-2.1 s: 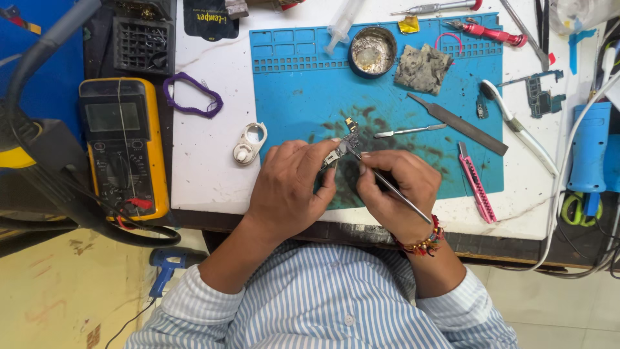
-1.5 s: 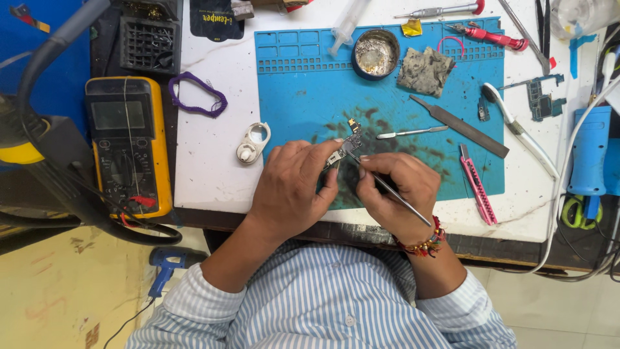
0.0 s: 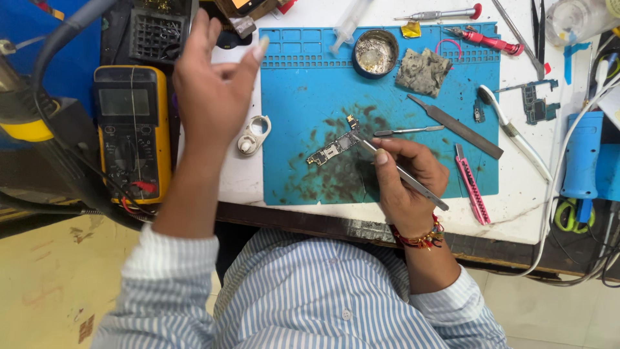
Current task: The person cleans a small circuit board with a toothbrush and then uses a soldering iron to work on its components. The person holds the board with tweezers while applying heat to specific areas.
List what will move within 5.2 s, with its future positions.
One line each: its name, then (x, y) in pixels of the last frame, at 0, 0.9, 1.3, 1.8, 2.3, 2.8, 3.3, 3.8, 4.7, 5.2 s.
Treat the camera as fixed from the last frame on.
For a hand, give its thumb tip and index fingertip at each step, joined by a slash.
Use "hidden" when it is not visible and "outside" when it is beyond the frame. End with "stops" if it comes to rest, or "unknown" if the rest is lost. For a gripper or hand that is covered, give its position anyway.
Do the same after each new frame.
metal tweezers: (401, 173) (437, 173) (394, 176) stops
white magnifier loupe: (253, 136) (253, 136) (253, 136) (253, 136) (253, 136) (243, 123) (232, 109) (210, 124) stops
smartphone on wooden stand: (247, 8) (247, 8) (247, 8) (247, 8) (247, 8) (247, 8) (236, 14) (234, 20) stops
left hand: (258, 44)/outside (335, 181)/(321, 155) (332, 167)/(329, 143) (330, 162)/(328, 142) (330, 162)/(329, 142) (252, 62)/(203, 30) (248, 22)/(227, 18) (232, 46)/(215, 26) (330, 162)/(332, 142) (330, 160)/(332, 141)
right hand: (382, 151)/(386, 142) (453, 163)/(419, 159) (371, 165)/(377, 152) (371, 161)/(376, 155) stops

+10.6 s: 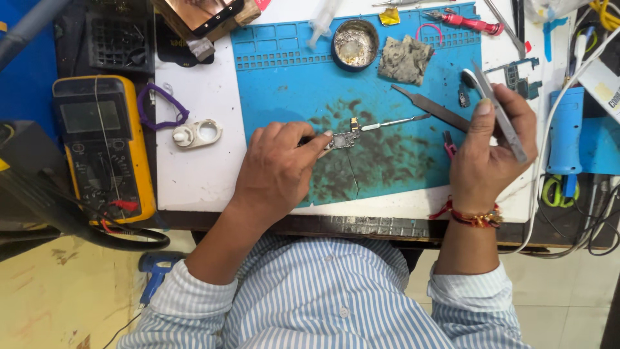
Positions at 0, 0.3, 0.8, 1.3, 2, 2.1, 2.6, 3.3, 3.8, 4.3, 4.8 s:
metal tweezers: (500, 114) (482, 107) stops
slim metal scalpel: (395, 122) (395, 122) (382, 116) (397, 112) (380, 122) (378, 123) (374, 124) (375, 130) (389, 109) stops
left hand: (314, 154)/(330, 134) (306, 158)/(331, 134) (307, 158)/(336, 133) (314, 164)/(334, 130) (328, 164)/(325, 148) stops
right hand: (487, 100)/(499, 88) (504, 121)/(535, 102) (398, 130)/(387, 111) (410, 137)/(405, 116) (366, 134)/(367, 130) (364, 133)/(367, 127) (360, 134)/(363, 126) (362, 136)/(365, 130) (399, 128)/(429, 96) outside/(436, 339) (400, 268)/(398, 268)

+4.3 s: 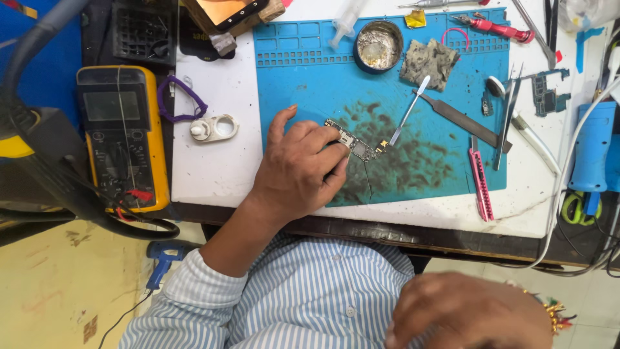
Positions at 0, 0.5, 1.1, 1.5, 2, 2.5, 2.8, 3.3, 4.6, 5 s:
dirty grey cloth: (428, 64) (428, 64) (428, 64) (428, 64) (425, 64) (373, 129) (350, 182) (337, 187) hidden hidden
white toothbrush: (523, 125) (523, 125) (523, 125) (523, 125) (523, 125) (523, 125) (523, 125) (617, 92) (392, 179) (387, 176)
left hand: (344, 162)/(342, 152) (341, 162)/(340, 152) (342, 162)/(342, 152) (342, 163)/(341, 153) (343, 163)/(342, 155) (362, 191)/(343, 129) (347, 193)/(355, 172) (326, 200)/(343, 180) (334, 170)/(340, 136) (332, 170)/(337, 138)
right hand: outside/(445, 348) (411, 274)/(409, 274) (420, 168)/(423, 161) (432, 89)/(440, 71) (417, 71)/(431, 63) (409, 136)/(409, 131) (479, 145)/(482, 136) (603, 122)/outside (402, 200)/(389, 174) (405, 202)/(389, 178)

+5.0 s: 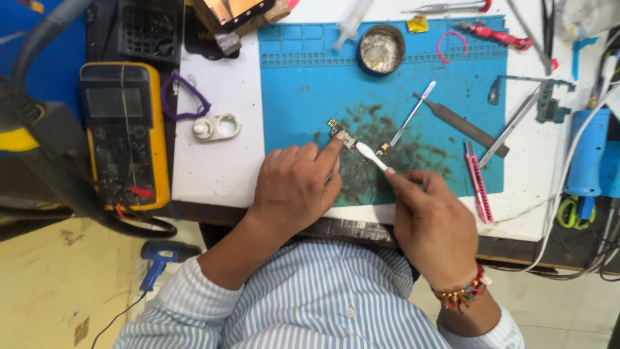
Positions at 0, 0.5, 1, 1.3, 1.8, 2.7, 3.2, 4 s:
white toothbrush: (391, 174) (387, 173) (390, 176) (387, 177) (389, 178) (383, 183) (380, 179) (387, 184)
right hand: (406, 200)/(392, 177) (399, 196)/(388, 174) (400, 201)/(388, 178) (397, 201)/(386, 177) (396, 202)/(385, 179) (394, 203)/(384, 178) (392, 202)/(382, 177) (395, 209)/(384, 184)

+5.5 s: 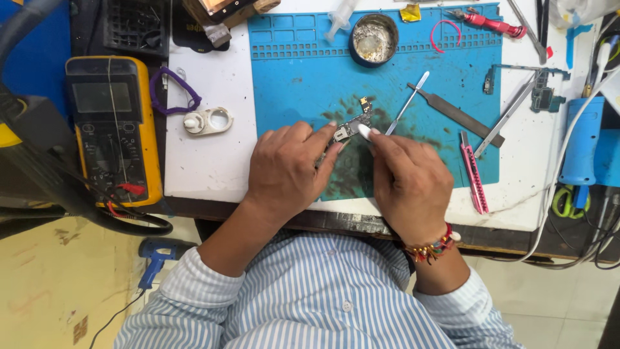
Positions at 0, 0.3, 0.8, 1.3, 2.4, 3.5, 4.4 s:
white toothbrush: (369, 135) (351, 127) (352, 120) (416, 95) (483, 97) (513, 89) (513, 89)
soldering iron: hidden hidden hidden hidden hidden (317, 256) (397, 200)
left hand: (339, 149)/(333, 124) (337, 149)/(333, 126) (336, 150)/(332, 128) (334, 150)/(330, 131) (339, 149)/(331, 131) (352, 300)/(351, 274) (318, 141)/(311, 110)
right hand: (377, 150)/(370, 133) (365, 152)/(353, 130) (368, 147)/(355, 130) (425, 113)/(418, 90) (464, 119)/(457, 96) (342, 200)/(369, 191) (382, 185)/(391, 173)

